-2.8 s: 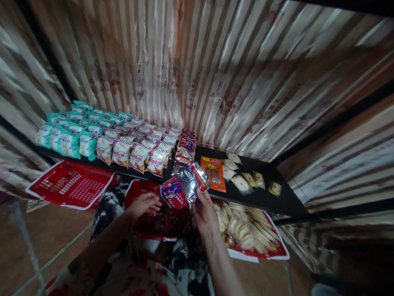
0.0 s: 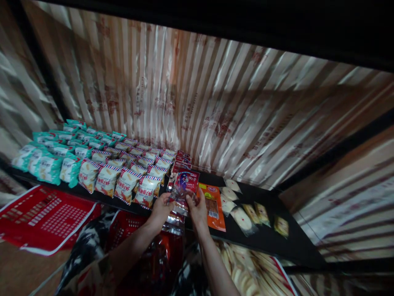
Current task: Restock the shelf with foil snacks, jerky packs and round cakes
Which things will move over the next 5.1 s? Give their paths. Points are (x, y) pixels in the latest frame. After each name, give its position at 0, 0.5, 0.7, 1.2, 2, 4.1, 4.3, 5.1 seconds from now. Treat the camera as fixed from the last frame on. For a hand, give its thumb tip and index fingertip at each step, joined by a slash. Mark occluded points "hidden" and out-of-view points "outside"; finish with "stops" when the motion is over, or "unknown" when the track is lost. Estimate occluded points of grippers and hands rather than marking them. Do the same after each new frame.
red and silver foil snack pack: (182, 192) (179, 188) (177, 190) (176, 190) (174, 190) (177, 194) stops
red and silver foil snack pack: hidden hidden hidden hidden hidden (149, 254) (149, 252) (157, 276)
left hand: (179, 203)/(175, 195) (175, 200)/(171, 193) (174, 200)/(170, 194) (173, 201)/(170, 196) (165, 209)/(167, 197) unknown
right hand: (188, 196)/(196, 186) (184, 193)/(188, 186) (183, 193)/(185, 186) (174, 179)/(178, 172) (171, 181)/(175, 171) (148, 267)/(146, 266) (149, 271)/(147, 259) (158, 265)/(160, 271)

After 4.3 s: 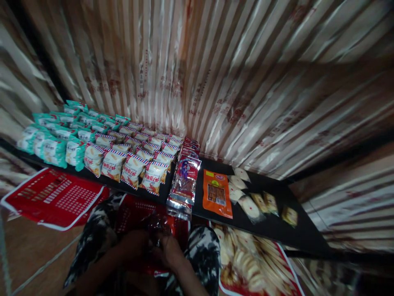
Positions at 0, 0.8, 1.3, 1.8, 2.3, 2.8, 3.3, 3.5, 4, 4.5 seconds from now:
red and silver foil snack pack: (156, 234) (166, 269) (187, 231) (202, 239) (210, 226) (196, 182) (195, 167) (194, 162) (193, 156) (191, 155)
left hand: (144, 242)/(150, 243) (175, 244)/(176, 242) (167, 218)/(167, 207) (194, 249)/(193, 240) (200, 229)/(201, 219) (186, 188)/(186, 183) (185, 173)/(184, 164) (185, 170)/(185, 161) (184, 167)/(186, 160) (185, 169)/(187, 162)
right hand: (157, 250)/(154, 239) (167, 251)/(170, 256) (193, 232)/(188, 230) (207, 232)/(202, 229) (217, 217)/(215, 215) (201, 177)/(200, 178) (200, 163)/(199, 161) (199, 159)/(200, 156) (199, 154)/(201, 150) (197, 155)/(198, 152)

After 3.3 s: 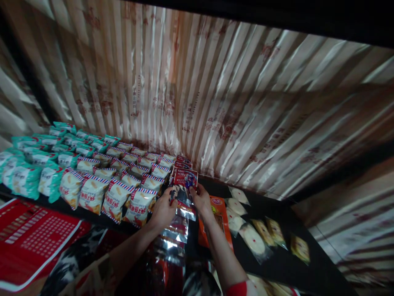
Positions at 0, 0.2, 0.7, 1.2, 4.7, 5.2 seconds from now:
red and silver foil snack pack: (184, 194) (183, 189) (182, 182) (181, 180) stops
left hand: (174, 201)/(173, 189) (175, 197)/(174, 186) (173, 192)/(176, 183) (175, 196)/(177, 186) outside/(121, 281) outside
right hand: (190, 187)/(190, 184) (190, 182)/(192, 178) (191, 176)/(192, 171) (189, 177)/(190, 173) outside outside

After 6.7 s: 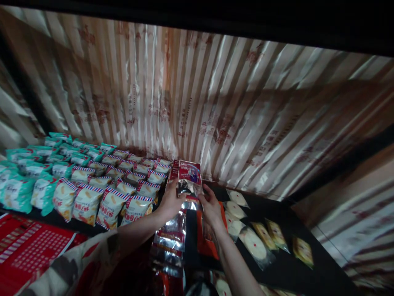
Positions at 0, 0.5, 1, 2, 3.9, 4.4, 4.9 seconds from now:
red and silver foil snack pack: (190, 184) (182, 177) (180, 174) (180, 174) (177, 178) stops
left hand: (183, 194)/(180, 180) (179, 181)/(183, 175) (176, 177)/(182, 176) (177, 177)/(181, 180) unknown
right hand: (199, 191)/(203, 185) (189, 173)/(187, 173) (185, 172)/(184, 173) (185, 174)/(184, 174) outside outside outside

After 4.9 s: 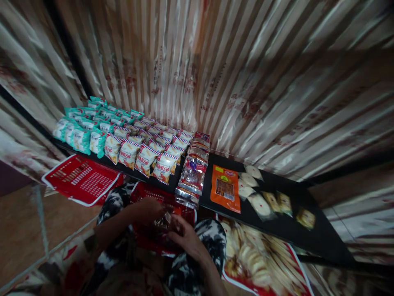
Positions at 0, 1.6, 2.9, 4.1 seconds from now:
red and silver foil snack pack: (165, 225) (187, 223) (213, 177) (203, 144)
left hand: (162, 214)/(159, 217) (185, 242)/(184, 236) unknown
right hand: (169, 232)/(166, 220) (200, 239)/(192, 226) (223, 181)/(226, 174) (209, 139)/(210, 136)

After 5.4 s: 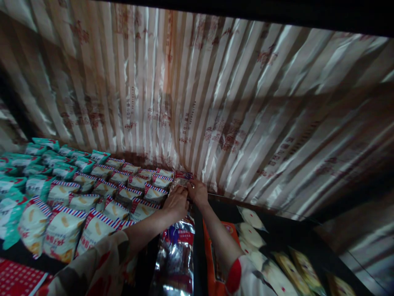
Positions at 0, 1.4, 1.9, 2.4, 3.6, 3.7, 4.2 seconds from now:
red and silver foil snack pack: hidden hidden hidden outside outside outside (196, 274)
left hand: (188, 202)/(189, 195) outside unknown
right hand: (190, 184)/(187, 183) outside unknown

